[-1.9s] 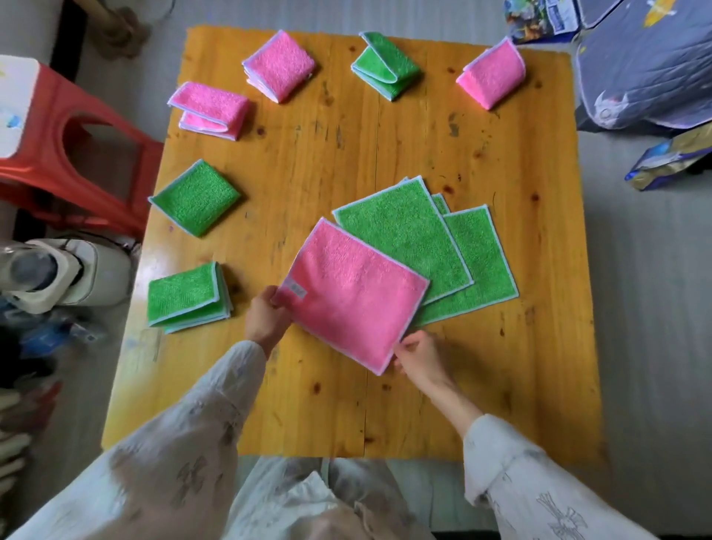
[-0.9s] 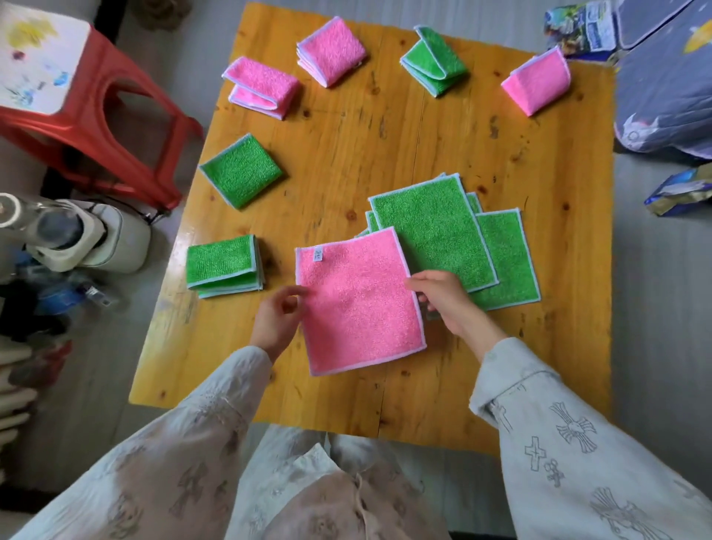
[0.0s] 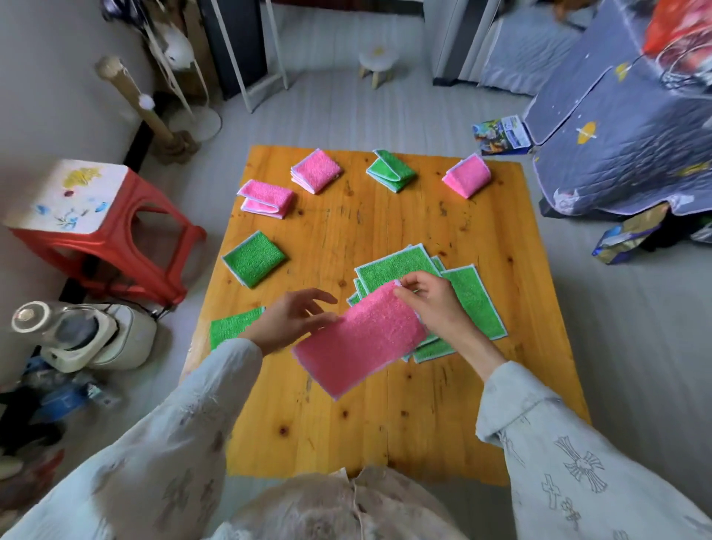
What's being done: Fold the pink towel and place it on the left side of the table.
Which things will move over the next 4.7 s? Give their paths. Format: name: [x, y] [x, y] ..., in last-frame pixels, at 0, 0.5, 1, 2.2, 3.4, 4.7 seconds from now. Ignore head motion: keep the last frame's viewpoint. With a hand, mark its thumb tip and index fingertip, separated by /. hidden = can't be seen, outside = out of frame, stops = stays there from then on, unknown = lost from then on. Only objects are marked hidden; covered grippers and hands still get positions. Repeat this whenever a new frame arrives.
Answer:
pink towel: [362, 338] [363, 284] [329, 272] [340, 293] [341, 306] [249, 417]
left hand: [339, 317]/[339, 306] [349, 273]/[339, 273] [310, 250]/[310, 248] [306, 279]/[316, 273] [297, 274]/[328, 283] [227, 444]/[238, 412]
right hand: [392, 287]/[393, 285] [389, 225]/[385, 220] [376, 269]/[364, 269] [374, 281]/[377, 278] [367, 292]/[361, 291] [268, 398]/[269, 402]

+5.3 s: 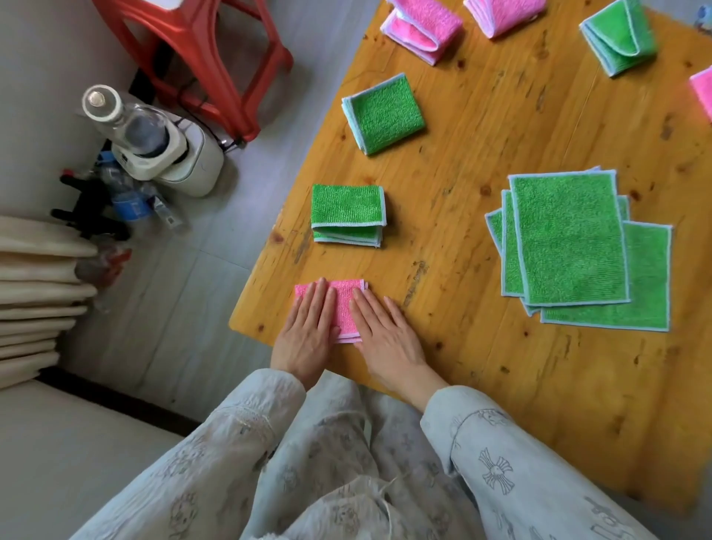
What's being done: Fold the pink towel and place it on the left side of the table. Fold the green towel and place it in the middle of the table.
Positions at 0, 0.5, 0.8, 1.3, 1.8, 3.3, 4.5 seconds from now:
pink towel: [336, 310] [351, 313] [337, 304] stops
green towel: [568, 238] [568, 238] [568, 238] [576, 236] [560, 272] [530, 321] [520, 314]
left hand: [336, 320]/[325, 289] [332, 323]/[347, 286] [430, 282]/[451, 256] [499, 286]/[525, 261] [520, 270]/[514, 267] [500, 306]/[531, 285] [496, 327]/[499, 286]
right hand: [354, 346]/[359, 298] [388, 315]/[388, 286] [522, 292]/[543, 265] [564, 303]/[561, 267] [602, 319]/[605, 309] [564, 357]/[542, 327] [534, 322]/[561, 292]

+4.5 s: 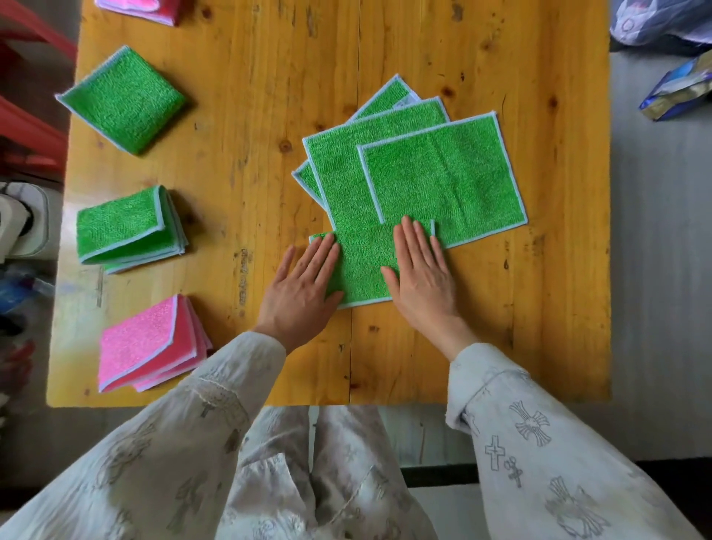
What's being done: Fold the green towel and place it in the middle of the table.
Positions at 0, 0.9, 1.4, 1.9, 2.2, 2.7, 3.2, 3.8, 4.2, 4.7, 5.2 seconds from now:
green towel: [367, 264] [366, 281] [345, 259] [331, 272] [326, 275] [328, 274] [328, 269] [315, 302] [314, 309] [305, 329] [283, 348]
left hand: [341, 288]/[334, 243] [370, 252]/[364, 240] [330, 245]/[326, 239] [311, 253]/[303, 249] [302, 247]/[300, 251] [302, 257]/[293, 256] [292, 267]/[298, 262] [301, 282]/[301, 271] [292, 282]/[292, 278] [292, 287]/[290, 278] [265, 312]/[259, 292]
right hand: [384, 267]/[400, 224] [406, 267]/[422, 232] [387, 261]/[395, 254] [362, 270]/[361, 266] [361, 278]/[359, 273] [358, 279]/[360, 285] [362, 278]/[359, 261] [347, 282]/[344, 280] [342, 302]/[343, 297] [319, 291]/[322, 289] [322, 327]/[324, 320]

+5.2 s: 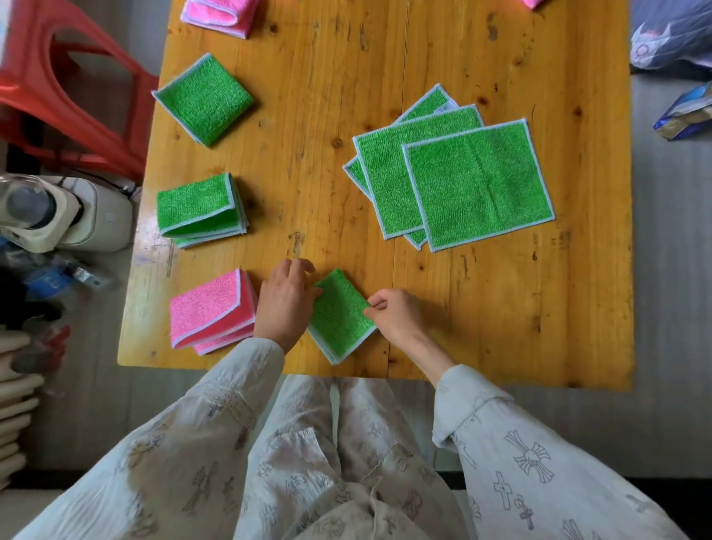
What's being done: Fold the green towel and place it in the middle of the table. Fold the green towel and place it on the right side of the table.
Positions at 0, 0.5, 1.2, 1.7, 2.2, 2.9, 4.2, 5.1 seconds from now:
green towel: [478, 184] [478, 184] [478, 184] [477, 186] [469, 251] [427, 254] [423, 248] [423, 244]
left hand: [315, 288]/[310, 271] [334, 363]/[339, 303] [331, 311]/[345, 287] [344, 270]/[362, 245] [429, 216]/[429, 196] [387, 271]/[405, 254] [385, 279]/[411, 245] [395, 273]/[413, 222]
right hand: [366, 305]/[366, 300] [373, 342]/[366, 309] [416, 266]/[431, 237] [463, 243]/[457, 229] [536, 231]/[531, 245] [482, 278]/[467, 258] [480, 278]/[472, 252] [443, 250]/[460, 214]

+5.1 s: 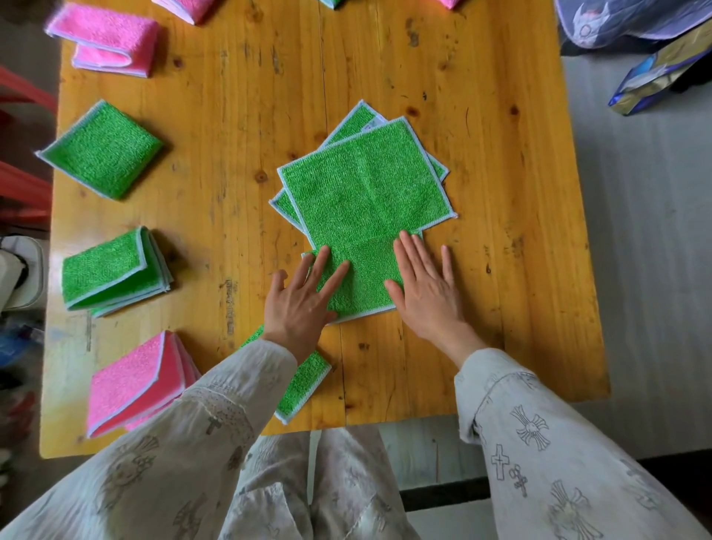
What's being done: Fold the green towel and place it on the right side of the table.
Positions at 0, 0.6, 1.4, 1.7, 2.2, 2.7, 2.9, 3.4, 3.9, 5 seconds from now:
green towel: [365, 275] [369, 276] [359, 277] [354, 269] [334, 281] [337, 280] [339, 275] [338, 304] [341, 301] [359, 327]
left hand: [341, 308]/[348, 254] [341, 300]/[346, 252] [349, 250]/[347, 243] [329, 258]/[327, 250] [309, 266]/[304, 264] [308, 264]/[303, 267] [308, 268]/[305, 270] [299, 280]/[315, 285] [315, 287]/[315, 264] [340, 291]/[339, 280]
right hand: [387, 278]/[401, 236] [405, 292]/[413, 255] [408, 292]/[413, 266] [389, 273]/[382, 291] [369, 286]/[362, 286] [365, 284]/[363, 281] [372, 279]/[366, 278] [383, 288]/[370, 291] [367, 297]/[364, 289] [360, 299]/[361, 312]

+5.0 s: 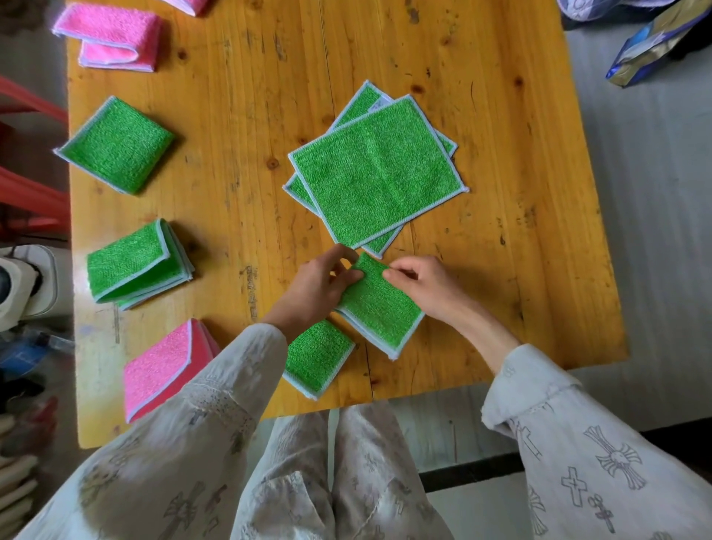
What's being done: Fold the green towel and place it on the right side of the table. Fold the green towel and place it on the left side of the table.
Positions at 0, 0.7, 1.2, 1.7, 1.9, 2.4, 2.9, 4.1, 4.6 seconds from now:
green towel: [380, 304] [392, 312] [420, 317] stops
left hand: [361, 268]/[358, 258] [372, 282]/[365, 270] [386, 301]/[392, 281] [381, 290]/[386, 266] [391, 294]/[399, 275] [469, 347]/[476, 336] [492, 314]/[491, 301] [407, 211]/[404, 206] [422, 199]/[416, 198]
right hand: [380, 275]/[382, 288] [412, 291]/[426, 304] [451, 312]/[451, 316] [482, 304]/[480, 301] [511, 322]/[504, 319] [608, 361]/[590, 355] [641, 284]/[613, 279] [520, 215]/[503, 211] [543, 218]/[523, 213]

